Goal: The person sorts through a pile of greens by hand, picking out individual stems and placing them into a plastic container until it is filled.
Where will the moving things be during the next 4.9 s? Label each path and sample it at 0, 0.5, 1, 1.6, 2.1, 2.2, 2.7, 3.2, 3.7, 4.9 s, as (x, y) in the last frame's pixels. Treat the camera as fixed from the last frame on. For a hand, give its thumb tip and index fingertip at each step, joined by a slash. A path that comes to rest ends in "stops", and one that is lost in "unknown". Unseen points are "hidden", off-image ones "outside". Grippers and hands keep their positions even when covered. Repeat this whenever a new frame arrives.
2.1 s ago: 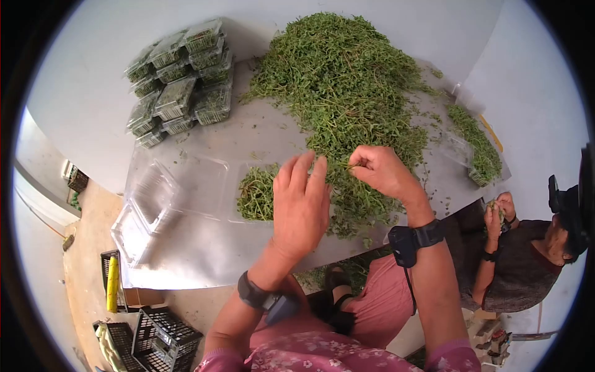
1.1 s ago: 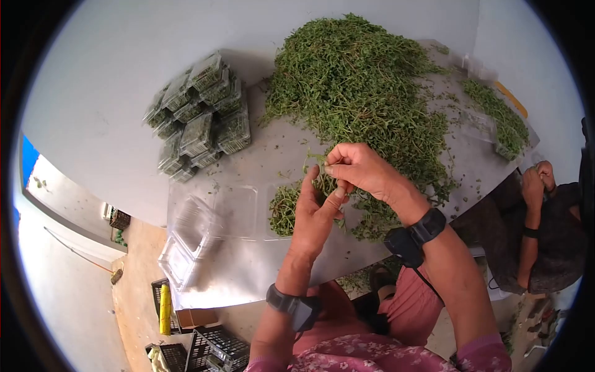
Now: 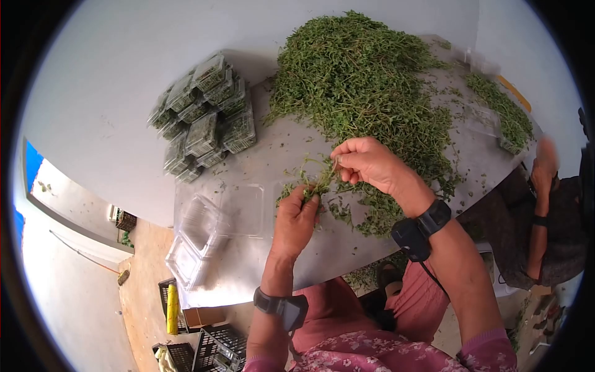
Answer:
bunch of green stems: (312, 186) (317, 192) (265, 197) (290, 200) hidden hidden hidden hidden hidden hidden
thin green stem: (336, 162) (336, 154) (344, 148) (342, 151) (342, 154) (342, 155) (322, 176) hidden hidden hidden
left hand: (316, 197)/(321, 193) (320, 201)/(323, 194) (272, 204)/(267, 197) (291, 211)/(292, 207) (294, 211)/(294, 208) (297, 205)/(294, 200) (328, 193)/(326, 201) (314, 200)/(308, 209) (288, 208)/(285, 204) (295, 210)/(293, 199)
right hand: (335, 157)/(334, 160) (333, 148)/(337, 154) (341, 140)/(345, 149) (340, 143)/(343, 151) (340, 146)/(341, 152) (339, 148)/(342, 154) (322, 173)/(326, 176) (334, 155)/(334, 157) (358, 187)/(356, 188) (370, 163)/(365, 161)

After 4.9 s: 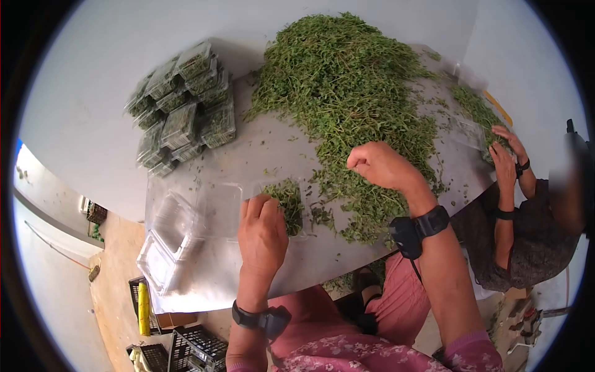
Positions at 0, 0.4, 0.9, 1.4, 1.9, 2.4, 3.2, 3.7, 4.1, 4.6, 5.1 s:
left hand: (279, 214)/(277, 203) (297, 220)/(285, 211) (299, 221)/(285, 209) (278, 241)/(268, 226) (293, 242)/(273, 223) (303, 242)/(287, 228) (307, 243)/(289, 225) (304, 241)/(288, 226) stops
right hand: (358, 168)/(353, 166) (333, 185)/(326, 177) (335, 185)/(334, 182) (344, 179)/(342, 175) (319, 204)/(318, 193) (337, 195)/(339, 191) (301, 208)/(303, 208) (313, 192)/(315, 186) (378, 189)/(374, 180) (396, 183)/(396, 180) (393, 201)/(394, 197)

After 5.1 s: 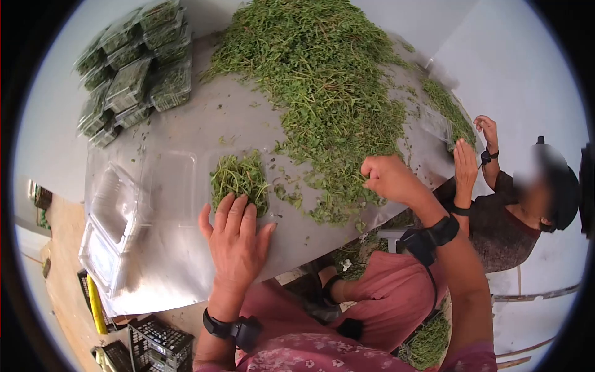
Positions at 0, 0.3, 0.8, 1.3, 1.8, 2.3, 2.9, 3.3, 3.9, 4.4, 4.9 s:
leafy green sprig: (377, 162) (381, 164) (384, 161) (386, 158) (306, 156) hidden hidden hidden hidden hidden hidden
small bunch of leafy stems: hidden hidden hidden hidden hidden hidden hidden hidden hidden (388, 148) (366, 158)
left hand: (267, 224)/(252, 206) (267, 223)/(252, 206) (266, 222)/(253, 205) (265, 223)/(253, 206) (257, 224)/(238, 204) (272, 230)/(254, 197) (273, 225)/(260, 204) stops
right hand: (366, 181)/(368, 177) (382, 165)/(386, 163) (369, 181)/(368, 175) (387, 160)/(385, 155) (314, 156)/(306, 145) (353, 160)/(351, 161) (376, 198)/(379, 193) (345, 204)/(340, 198) (395, 149)/(404, 154) (394, 157)/(397, 160) (369, 156)/(375, 155)

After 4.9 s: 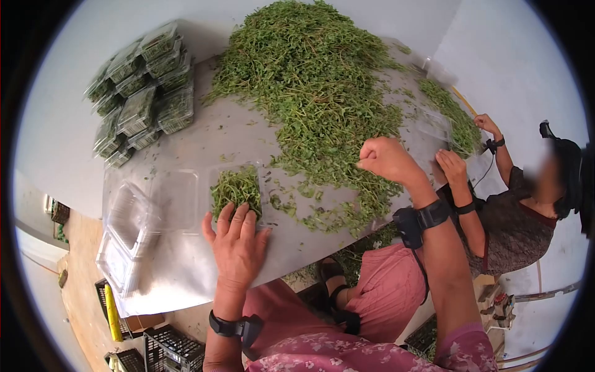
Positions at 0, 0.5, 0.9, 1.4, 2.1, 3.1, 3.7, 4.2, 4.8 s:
small bunch of leafy stems: (357, 165) (359, 163) (361, 162) (382, 146) (383, 132) (364, 131) (317, 132) (239, 185) (240, 186)
right hand: (360, 163)/(365, 160) (353, 175)/(360, 169) (364, 161)/(371, 160) (383, 147)/(391, 148) (382, 135)/(393, 137) (363, 134)/(362, 126) (317, 139)/(315, 137) (242, 188)/(247, 179) (254, 187)/(253, 185)

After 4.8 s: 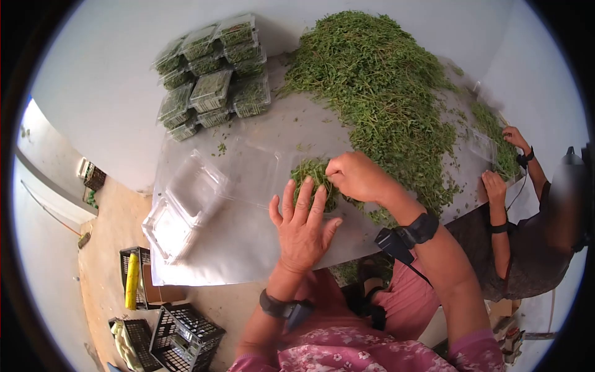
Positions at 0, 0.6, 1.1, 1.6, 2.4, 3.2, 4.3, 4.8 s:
small bunch of leafy stems: (322, 173) (310, 178) hidden hidden hidden hidden hidden hidden
loose green leaf scraps: hidden hidden (380, 211) (380, 211) (380, 211) (380, 211) (380, 211) (405, 209)
right hand: (335, 176)/(333, 175) (327, 185)/(321, 185) (423, 134)/(420, 136) (417, 173)/(417, 170) (432, 185)/(433, 183) (436, 183)/(439, 182) (391, 192)/(392, 185) (345, 208)/(344, 199)

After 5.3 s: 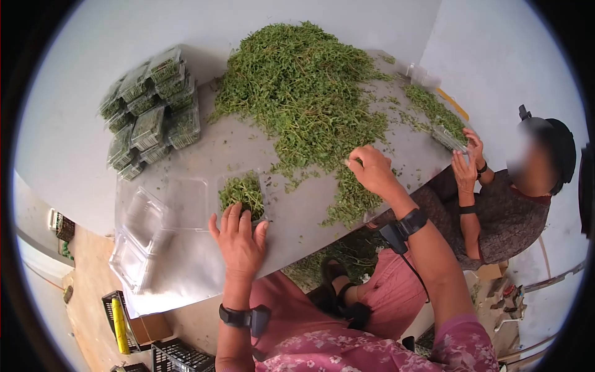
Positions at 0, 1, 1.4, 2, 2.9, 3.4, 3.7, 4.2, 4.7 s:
thin green stem: hidden hidden hidden hidden hidden hidden (364, 170) (359, 159) (357, 158)
right hand: (349, 167)/(354, 165) (362, 166)/(368, 163) (372, 166)/(377, 166) (380, 158)/(380, 158) (374, 157)/(374, 149) (383, 200)/(383, 197) (371, 172)/(371, 169) (368, 165)/(362, 159) (357, 162)/(356, 160)

